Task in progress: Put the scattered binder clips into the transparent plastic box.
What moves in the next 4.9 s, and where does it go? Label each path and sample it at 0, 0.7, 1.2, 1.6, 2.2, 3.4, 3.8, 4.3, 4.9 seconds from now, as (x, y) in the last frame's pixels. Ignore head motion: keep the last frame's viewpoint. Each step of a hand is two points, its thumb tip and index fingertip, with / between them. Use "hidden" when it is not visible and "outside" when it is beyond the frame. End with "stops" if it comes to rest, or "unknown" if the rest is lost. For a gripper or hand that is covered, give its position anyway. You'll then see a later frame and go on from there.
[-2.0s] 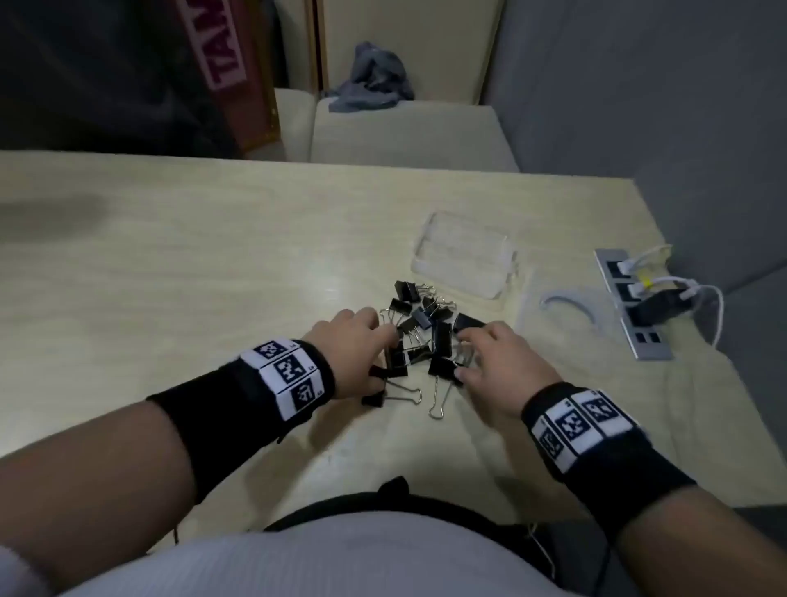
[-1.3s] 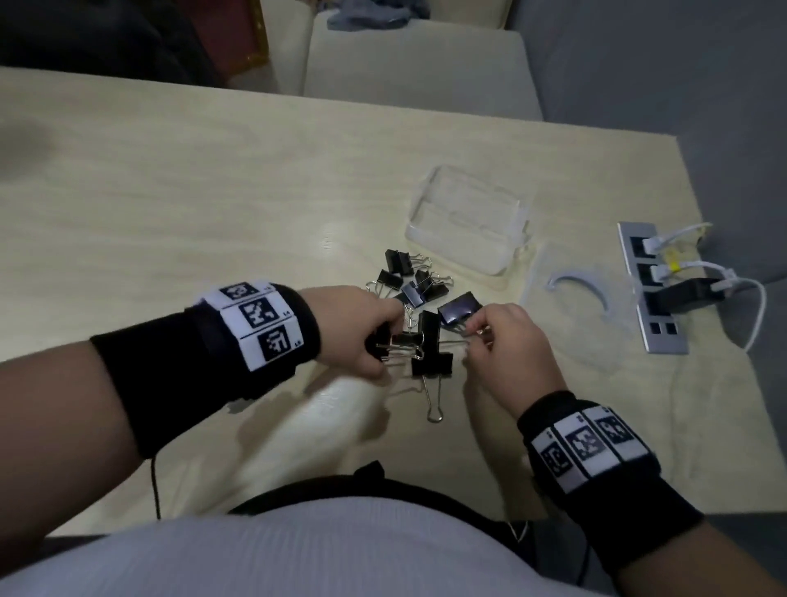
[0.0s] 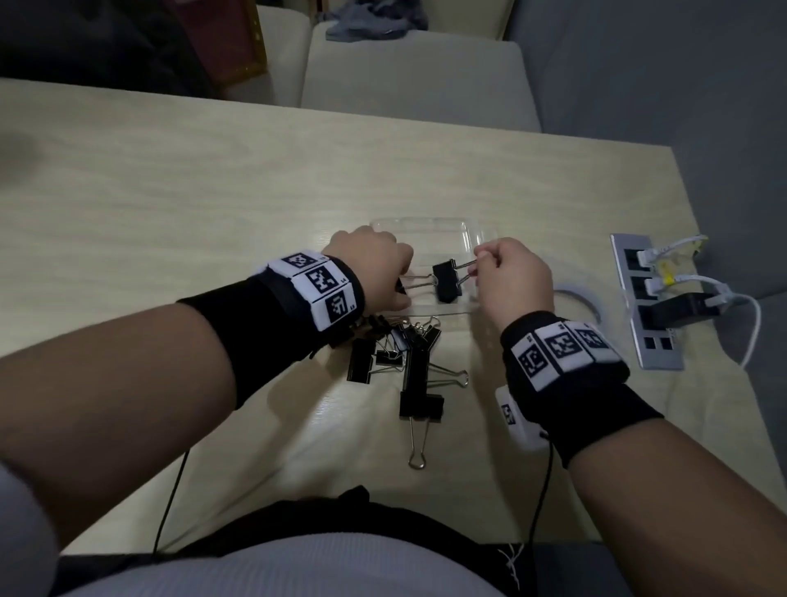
large black binder clip: (401, 286) (376, 290) (375, 291) (375, 291) (375, 291) (375, 291) (375, 291) (375, 291) hidden
large black binder clip: (446, 281) (434, 297) stops
large black binder clip: (422, 406) (422, 406) (413, 403) (447, 372) (454, 253) (476, 242) (478, 243) (450, 235) (442, 285)
large black binder clip: (360, 359) (360, 359) (359, 371) (364, 370) (369, 351) (360, 360) (402, 252) (388, 257) (380, 273)
left hand: (410, 298)/(399, 271) (390, 301)/(386, 280) (362, 370)/(376, 348) (362, 378)/(373, 356) (376, 365)/(391, 322) (366, 389)/(379, 348) (410, 269)/(402, 240) (392, 253)/(376, 242) (395, 266)/(387, 251)
right hand: (490, 249)/(475, 247) (427, 308)/(423, 311) (408, 407)/(425, 375) (430, 370)/(446, 365) (446, 246)/(449, 256) (479, 248)/(479, 235) (485, 243)/(485, 225) (462, 234)/(459, 224) (458, 282)/(450, 265)

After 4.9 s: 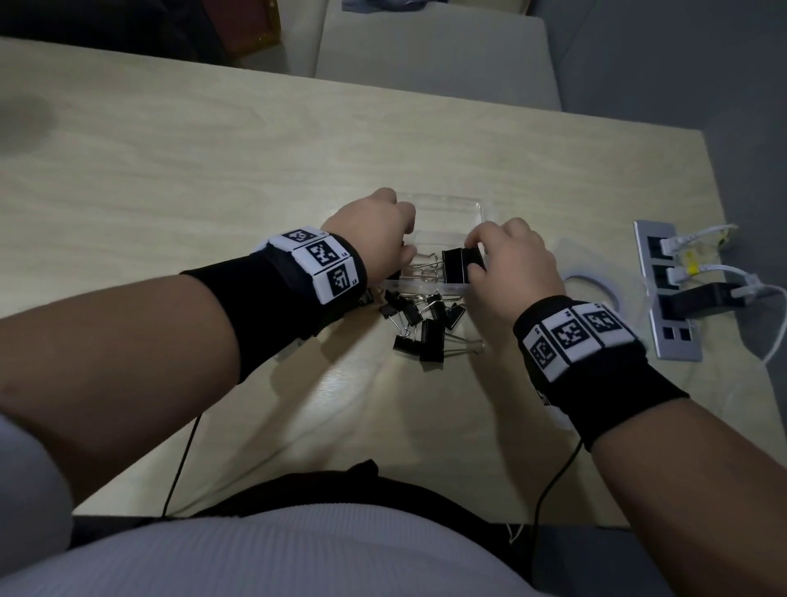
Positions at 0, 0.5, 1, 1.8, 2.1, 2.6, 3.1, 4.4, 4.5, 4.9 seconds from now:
large black binder clip: (398, 248) (389, 263) stops
large black binder clip: (432, 341) (432, 345) (453, 268) (434, 252) (442, 252) (426, 256) (450, 267) (422, 257) stops
small black binder clip: hidden hidden hidden hidden hidden hidden hidden (355, 296) (356, 297) (375, 259)
small black binder clip: (454, 315) (454, 315) (454, 315) (454, 315) (454, 315) (454, 315) (454, 315) (439, 308) (435, 315) (431, 308)
left hand: (412, 244)/(405, 229) (384, 322)/(382, 297) (374, 301)/(365, 259) (408, 290)/(412, 236) (402, 288)/(408, 224) (411, 297)/(417, 270) (432, 267)/(445, 262) (351, 331)/(354, 271) (347, 329)/(352, 282) (346, 316)/(346, 296)
right hand: (476, 262)/(469, 245) (419, 367)/(426, 322) (457, 247)/(462, 235) (416, 258)/(436, 241) (446, 252)/(456, 238) (445, 269)/(448, 270) (459, 259)/(456, 259) (406, 353)/(421, 308) (407, 353)/(420, 318) (406, 350)/(396, 317)

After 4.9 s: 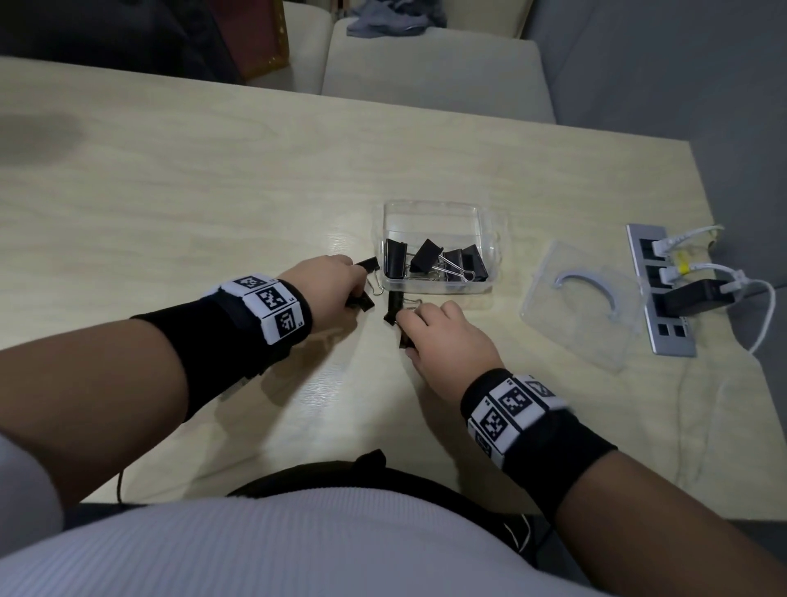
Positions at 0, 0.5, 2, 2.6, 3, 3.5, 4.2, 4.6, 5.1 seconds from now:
transparent plastic box: (438, 246) (438, 246) (438, 246) (438, 246) (438, 246) (438, 246) (427, 281) stops
large black binder clip: (453, 265) (453, 265) (453, 265) (453, 265) (453, 265) (453, 265) (444, 302) stops
large black binder clip: (395, 259) (395, 259) (395, 259) (395, 259) (395, 259) (395, 259) (382, 295) (384, 287) (384, 287)
large black binder clip: (425, 256) (425, 256) (425, 256) (425, 256) (425, 256) (425, 256) (414, 289) stops
small black binder clip: (381, 259) (407, 208) (443, 200) stops
small black binder clip: (435, 304) (429, 288) (430, 209) stops
small black binder clip: (362, 302) (362, 302) (362, 318) (360, 319) (377, 217) (422, 248) stops
small black binder clip: (406, 341) (412, 337) (409, 342) (430, 322) (445, 309) (484, 221) hidden hidden (463, 241)
small black binder clip: (368, 265) (368, 265) (368, 265) (368, 265) (368, 265) hidden hidden hidden (354, 274)
left hand: (354, 313)/(354, 295) (413, 214)/(407, 195) (356, 329)/(363, 309) (354, 340)/(357, 318) (376, 230)/(367, 225) (404, 257)/(388, 205) (410, 268)/(416, 248) (406, 217)/(405, 206) (350, 289)/(358, 262)
right hand: (411, 346)/(401, 314) (413, 308)/(417, 279) (416, 345)/(421, 324) (436, 346)/(422, 332) (437, 311)/(430, 299) (479, 222)/(470, 208) (448, 253)/(433, 224) (447, 256)/(447, 249) (386, 366)/(365, 329)

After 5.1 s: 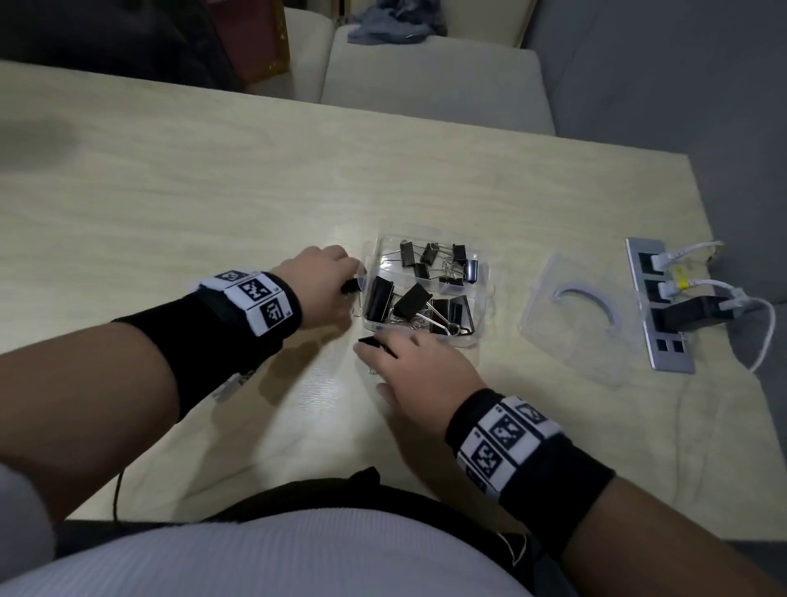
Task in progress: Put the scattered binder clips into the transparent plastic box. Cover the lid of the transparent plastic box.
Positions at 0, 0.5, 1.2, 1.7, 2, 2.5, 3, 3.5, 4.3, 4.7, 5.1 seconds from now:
transparent lid with handle: (582, 318) (582, 318) (582, 318) (582, 318) (582, 318) (582, 318) (579, 326) (559, 357) (521, 293) (460, 287) (433, 289)
small black binder clip: (352, 286) (353, 307) (385, 234) (391, 256) (391, 256) (391, 256) (391, 256) (391, 256) hidden hidden hidden
small black binder clip: (370, 341) (390, 340) (416, 339) (438, 255) (438, 255) hidden hidden hidden hidden hidden hidden
small black binder clip: (395, 321) (395, 321) (395, 321) (395, 321) (421, 301) (445, 283) (448, 274) (448, 274) hidden hidden hidden
left hand: (348, 301)/(356, 274) (357, 323)/(356, 293) (393, 213)/(384, 211) (373, 264)/(378, 238) (371, 271)/(378, 240) (371, 287)/(378, 250) (371, 291)/(377, 256) (372, 290)/(374, 254) (405, 247)/(396, 248) (420, 270)/(409, 276) (385, 263)/(373, 236)
right hand: (383, 380)/(361, 343) (401, 378)/(387, 359) (405, 346)/(397, 340) (451, 259)/(456, 231) (426, 373)/(415, 362) (432, 295)/(437, 258) (537, 356)/(570, 338) (561, 354)/(569, 345) (554, 275)/(561, 265) (487, 264)/(491, 249) (482, 279)/(501, 272)

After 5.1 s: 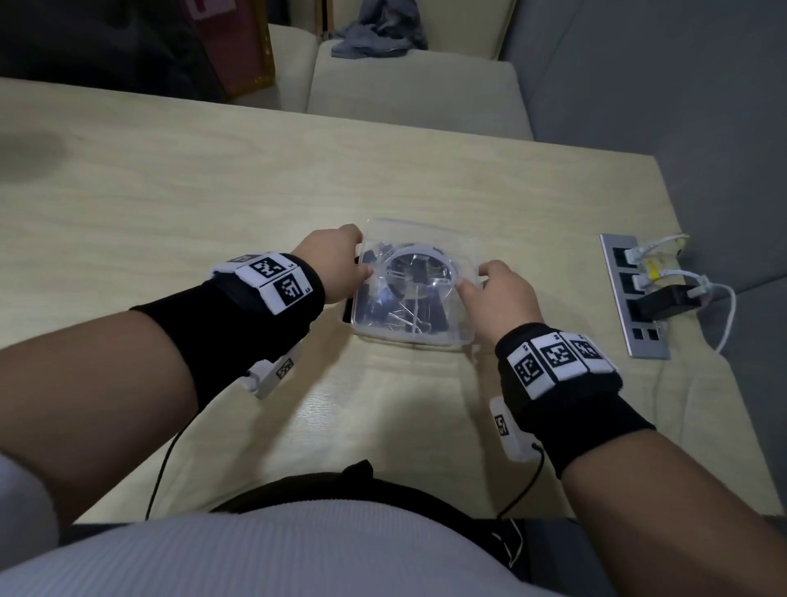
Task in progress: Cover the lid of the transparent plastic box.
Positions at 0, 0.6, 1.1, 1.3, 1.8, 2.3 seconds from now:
transparent lid with handle: (416, 281) (399, 278) (401, 283) stops
left hand: (370, 261)/(359, 236) (345, 256)/(333, 246) (358, 284)/(357, 222) (361, 272)/(364, 222) (345, 278)/(335, 264) (337, 276)/(330, 280)
right hand: (464, 274)/(482, 267) (459, 281)/(455, 262) (461, 293)/(456, 266) (454, 301)/(452, 262) (466, 301)/(459, 276) (472, 302)/(462, 279)

